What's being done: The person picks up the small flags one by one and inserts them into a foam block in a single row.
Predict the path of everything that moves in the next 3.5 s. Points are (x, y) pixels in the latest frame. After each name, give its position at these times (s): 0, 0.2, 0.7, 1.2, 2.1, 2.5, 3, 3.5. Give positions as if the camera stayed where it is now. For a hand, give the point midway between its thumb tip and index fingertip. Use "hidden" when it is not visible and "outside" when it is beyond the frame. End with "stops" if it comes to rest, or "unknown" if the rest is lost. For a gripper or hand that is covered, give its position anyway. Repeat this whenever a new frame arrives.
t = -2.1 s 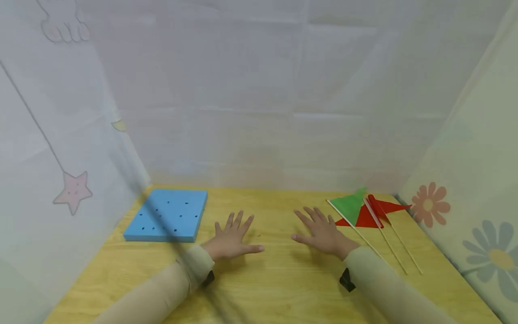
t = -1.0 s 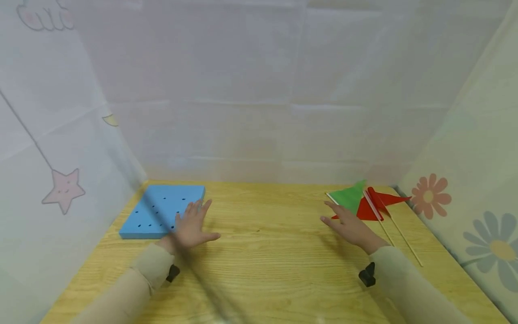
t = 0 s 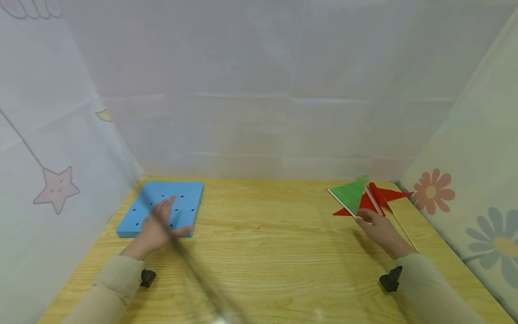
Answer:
blue foam block with holes: (162, 208) (162, 208) (162, 208) (162, 208) (165, 208) (166, 207) (168, 207) (174, 204)
left hand: (187, 212) (183, 211) (165, 211) (152, 210) (141, 219) (142, 221) (143, 223) (149, 221)
right hand: (363, 217) (368, 220) (379, 223) (384, 227) (386, 237) stops

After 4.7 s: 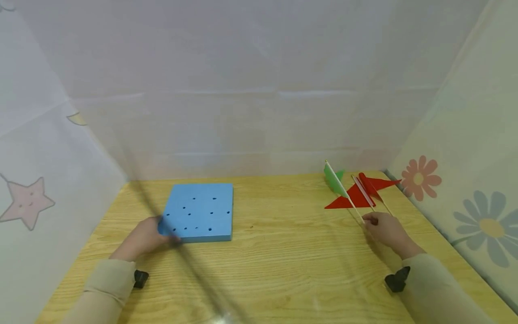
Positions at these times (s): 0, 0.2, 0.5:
small green flag on a stick: (337, 184) (339, 177) (342, 163)
right hand: (371, 222) (371, 218) (365, 210)

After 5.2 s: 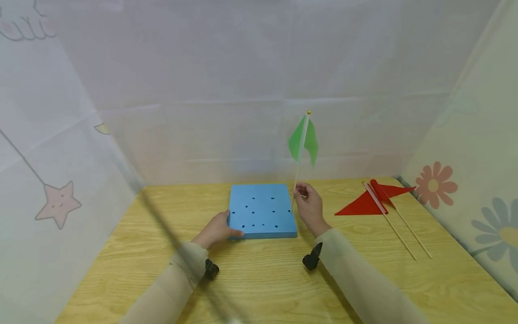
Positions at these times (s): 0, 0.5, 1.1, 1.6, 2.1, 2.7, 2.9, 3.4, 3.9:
small green flag on a stick: (303, 144) (306, 143) (309, 145) (310, 145) (314, 146) (304, 149) stops

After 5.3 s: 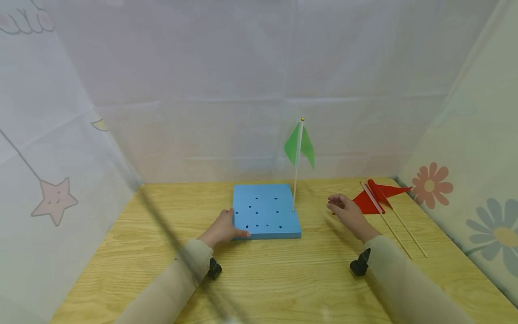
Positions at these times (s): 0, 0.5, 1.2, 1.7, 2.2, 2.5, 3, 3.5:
right hand: (333, 201) (347, 205) (366, 207) (377, 210) (388, 213) (395, 219) (404, 229) (405, 236)

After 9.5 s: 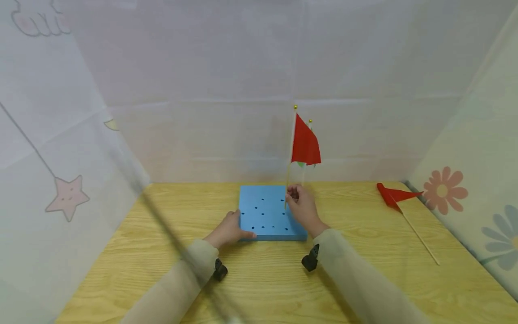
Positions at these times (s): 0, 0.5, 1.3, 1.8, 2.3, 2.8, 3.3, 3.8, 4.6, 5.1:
small red flag on a stick: (303, 147) (298, 151) (301, 154) (300, 158) stops
right hand: (291, 193) (289, 199) (290, 201) (289, 205) (289, 207) (292, 208) (300, 205) (320, 202) (349, 200) (364, 203)

